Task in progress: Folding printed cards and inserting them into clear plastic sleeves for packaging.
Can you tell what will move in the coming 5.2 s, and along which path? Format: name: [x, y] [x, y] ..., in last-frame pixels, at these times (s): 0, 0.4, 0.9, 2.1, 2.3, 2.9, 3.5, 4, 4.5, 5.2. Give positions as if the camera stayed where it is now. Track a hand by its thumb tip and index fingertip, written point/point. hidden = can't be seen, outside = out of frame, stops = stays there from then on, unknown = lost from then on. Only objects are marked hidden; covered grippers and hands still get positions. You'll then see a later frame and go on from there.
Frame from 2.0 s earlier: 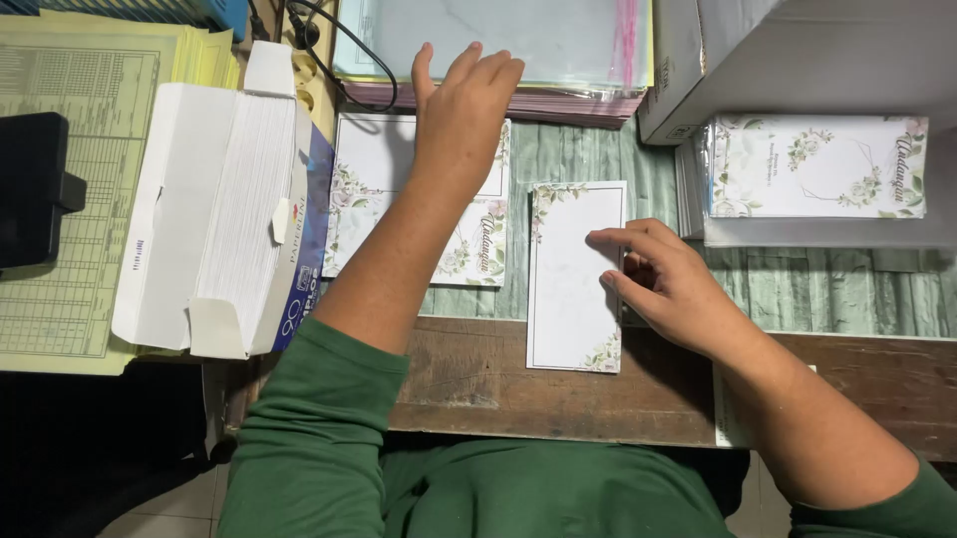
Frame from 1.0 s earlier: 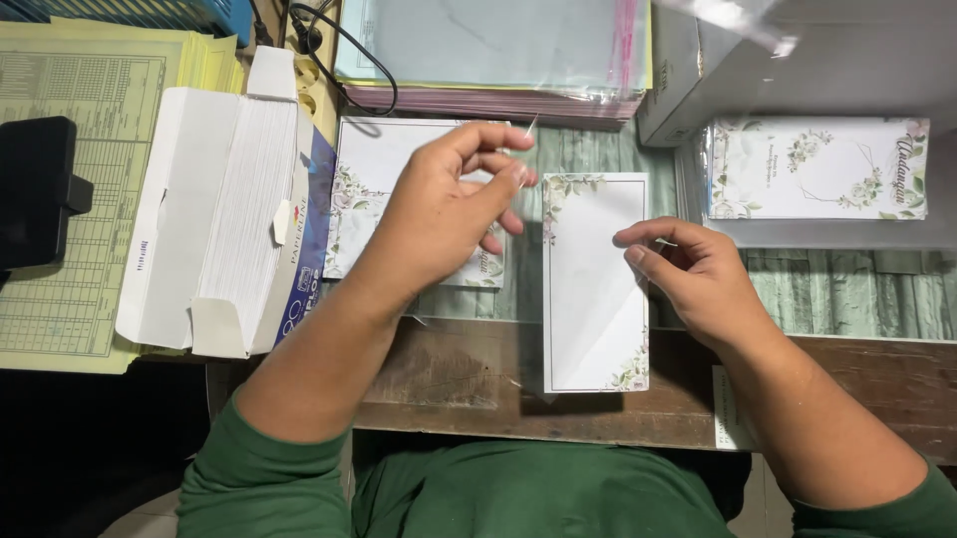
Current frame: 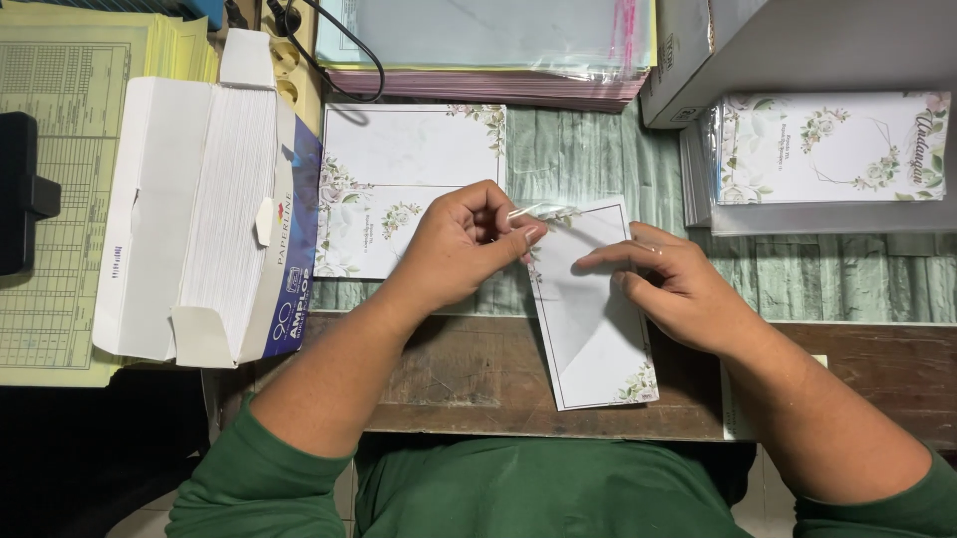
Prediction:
white floral invitation card: [589, 303] [631, 250] [791, 166] [736, 151] [745, 157] [727, 150] [729, 157] [717, 161] stops
clear plastic sleeve: [501, 291] [519, 254] [512, 263] [503, 275] stops
left hand: [533, 233]/[505, 232] [520, 214]/[519, 207] [524, 219]/[515, 194] [534, 236]/[531, 210] [533, 231]/[531, 210] [533, 235]/[531, 207] [517, 211]/[537, 216] [539, 247]/[534, 205] [537, 246]/[537, 207] [532, 236]/[530, 199]
right hand: [624, 280]/[590, 265] [670, 227]/[718, 137] [848, 179]/[892, 114] [763, 187]/[819, 144] [772, 195]/[828, 126] [756, 185]/[814, 140] [764, 196]/[825, 133] [757, 187]/[802, 157] [755, 182]/[808, 132] [755, 184]/[810, 140]

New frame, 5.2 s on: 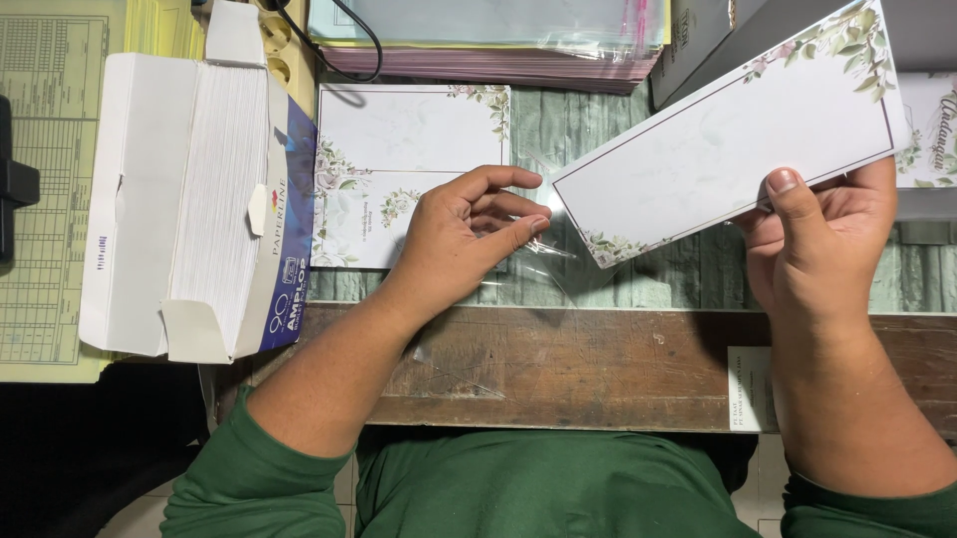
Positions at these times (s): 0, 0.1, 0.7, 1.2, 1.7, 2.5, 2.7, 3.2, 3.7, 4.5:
white floral invitation card: [733, 142] [728, 139] [736, 145] [745, 141] [716, 148] [728, 148] [697, 167] [693, 160] [728, 140] [798, 42]
clear plastic sleeve: [508, 272] [509, 272] [509, 273] [508, 274] [504, 277] [502, 278] [501, 279] [499, 280] [523, 267] [616, 182]
left hand: [540, 224]/[538, 185] [541, 228]/[538, 183] [543, 228]/[538, 177] [541, 231]/[540, 170] [544, 239]/[548, 176] [544, 240]/[545, 175] [548, 239]/[547, 177] [543, 266]/[548, 181] [561, 234]/[567, 187] [636, 129]/[645, 100]
right hand: [774, 169]/[833, 122] [768, 171]/[831, 126] [780, 169]/[837, 115] [779, 170]/[830, 111] [742, 176]/[808, 104] [753, 178]/[832, 114] [728, 200]/[787, 136] [725, 194]/[793, 119] [758, 176]/[842, 83] unknown

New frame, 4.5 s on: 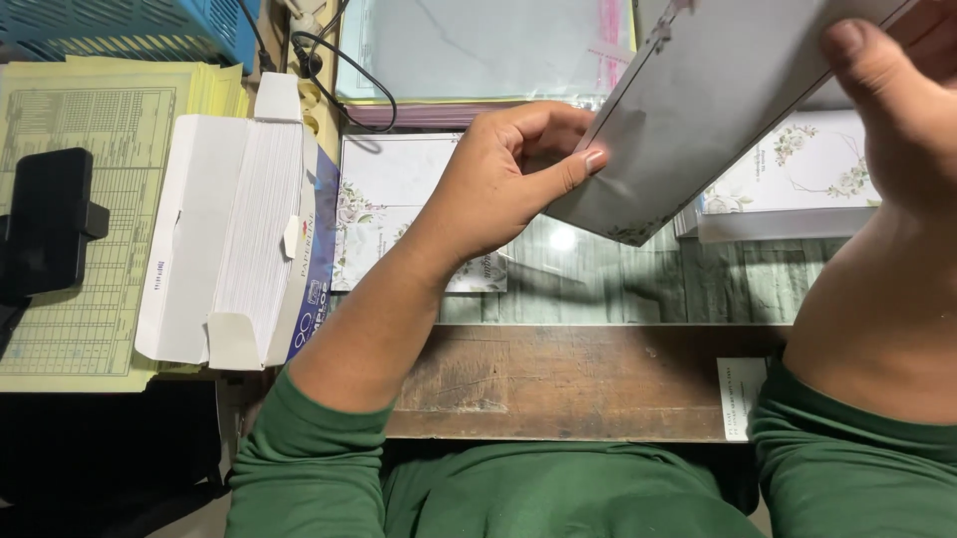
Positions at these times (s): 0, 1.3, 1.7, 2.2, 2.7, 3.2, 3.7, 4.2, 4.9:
white floral invitation card: [718, 90] [594, 198] [631, 179] [621, 203] [655, 162] [656, 171] [672, 135] [619, 145] [627, 102]
clear plastic sleeve: [591, 202] [594, 198] [624, 183] [621, 200] [655, 162] [662, 157] [672, 135] [619, 145] [627, 102]
left hand: [602, 159]/[609, 137] [610, 164]/[607, 164] [583, 196]/[600, 160] [590, 183]/[607, 166] [596, 162]/[606, 124] [598, 172]/[609, 128] [592, 144]/[598, 123] [554, 112]/[549, 61] [565, 127]/[556, 78]

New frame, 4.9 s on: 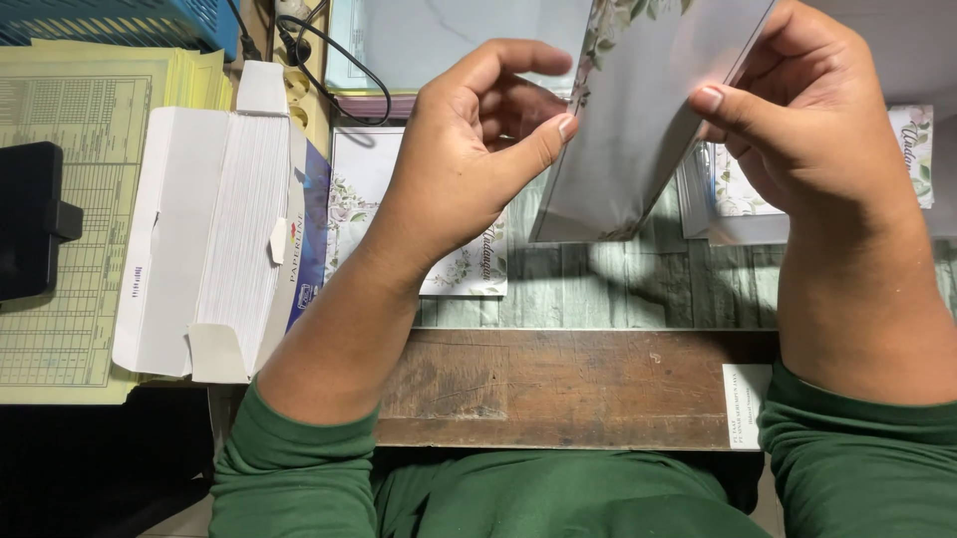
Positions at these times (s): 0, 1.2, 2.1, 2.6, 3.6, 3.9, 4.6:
white floral invitation card: [643, 97] [666, 99] [678, 107] [717, 125] [841, 129] [840, 154] hidden
clear plastic sleeve: [643, 97] [666, 99] [678, 107] [716, 125] [841, 148] [840, 168] hidden
left hand: [576, 125]/[567, 70] [593, 157]/[587, 115] [583, 155]/[590, 131] [560, 182]/[587, 147] [608, 237]/[635, 141] [547, 266]/[567, 201] [464, 301]/[458, 230]
right hand: [698, 95]/[722, 60] [744, 71]/outside [753, 70]/outside [785, 206]/[789, 199] [905, 180]/[899, 166] [901, 205]/[895, 191] unknown

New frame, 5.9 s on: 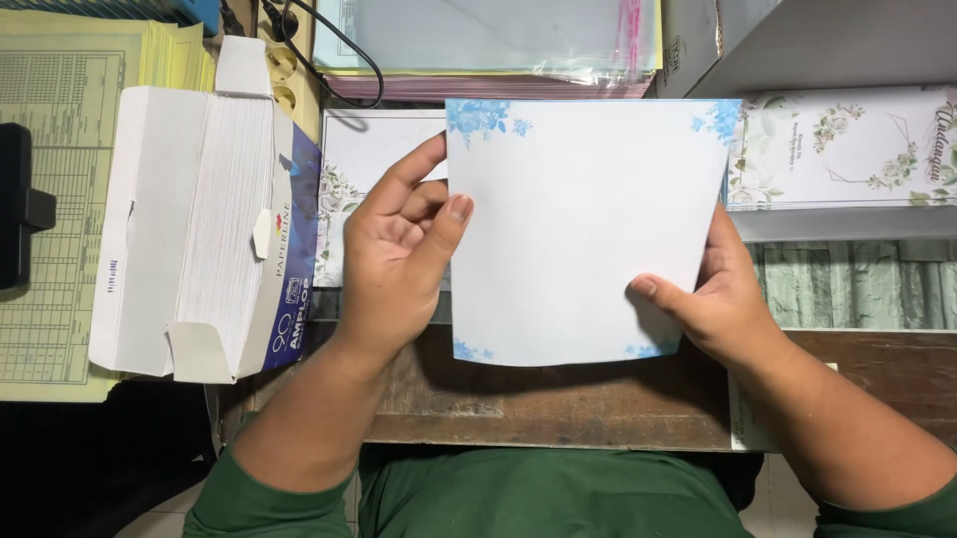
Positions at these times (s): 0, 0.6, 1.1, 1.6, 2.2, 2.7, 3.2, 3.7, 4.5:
white floral invitation card: [580, 232] [603, 279] [623, 276] [582, 271] [578, 273] [577, 275] [581, 273] [573, 267] [592, 285]
left hand: [463, 206]/[443, 142] [545, 277]/[534, 234] [559, 316]/[574, 268] [540, 290]/[560, 190] [566, 334]/[566, 262] [562, 377]/[563, 263] [562, 378]/[567, 259] [564, 373]/[568, 251] [497, 79]/[522, 26]
right hand: [641, 278]/[662, 197] [666, 274]/[690, 225] [703, 263]/[689, 234] [600, 343]/[593, 282] [614, 293]/[603, 247] [626, 304]/[616, 262] [620, 346]/[608, 315] [624, 293]/[624, 221] [615, 289]/[601, 260]

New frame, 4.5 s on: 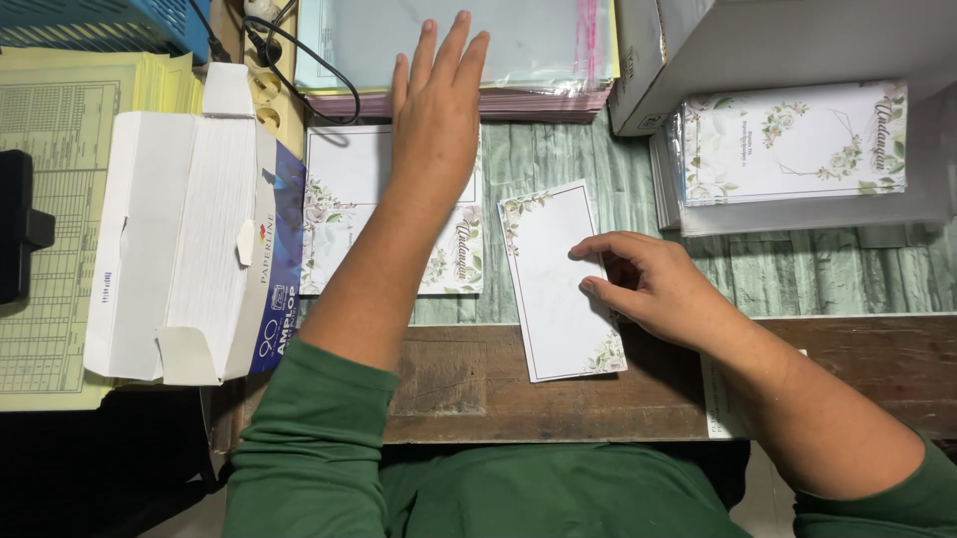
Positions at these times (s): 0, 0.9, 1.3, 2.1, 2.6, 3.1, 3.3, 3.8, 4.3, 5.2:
white floral invitation card: [562, 281] [562, 281] [562, 279] [560, 280] [569, 273] [580, 267] [582, 264] [576, 272] [648, 214] [724, 149]
clear plastic sleeve: [464, 37] [468, 43] [485, 32] [533, 32] [548, 87] [466, 292] [478, 259] [480, 271] [475, 259] [477, 255]
left hand: [465, 93]/[484, 43] [469, 80]/[472, 95] [452, 20]/[445, 31] [482, 24]/[471, 23] [467, 130]/[459, 137] [490, 241]/[488, 185] [499, 249]/[491, 186] [485, 209]/[497, 220] [477, 213]/[488, 209] [499, 235]/[510, 226]
right hand: [586, 284]/[572, 258] [585, 280]/[571, 257] [585, 276]/[571, 255] [585, 280]/[571, 255] [596, 273]/[580, 245] [609, 261]/[577, 233] [616, 258]/[578, 231] [602, 256]/[577, 238] [670, 225]/[730, 130] [732, 178]/[740, 204]

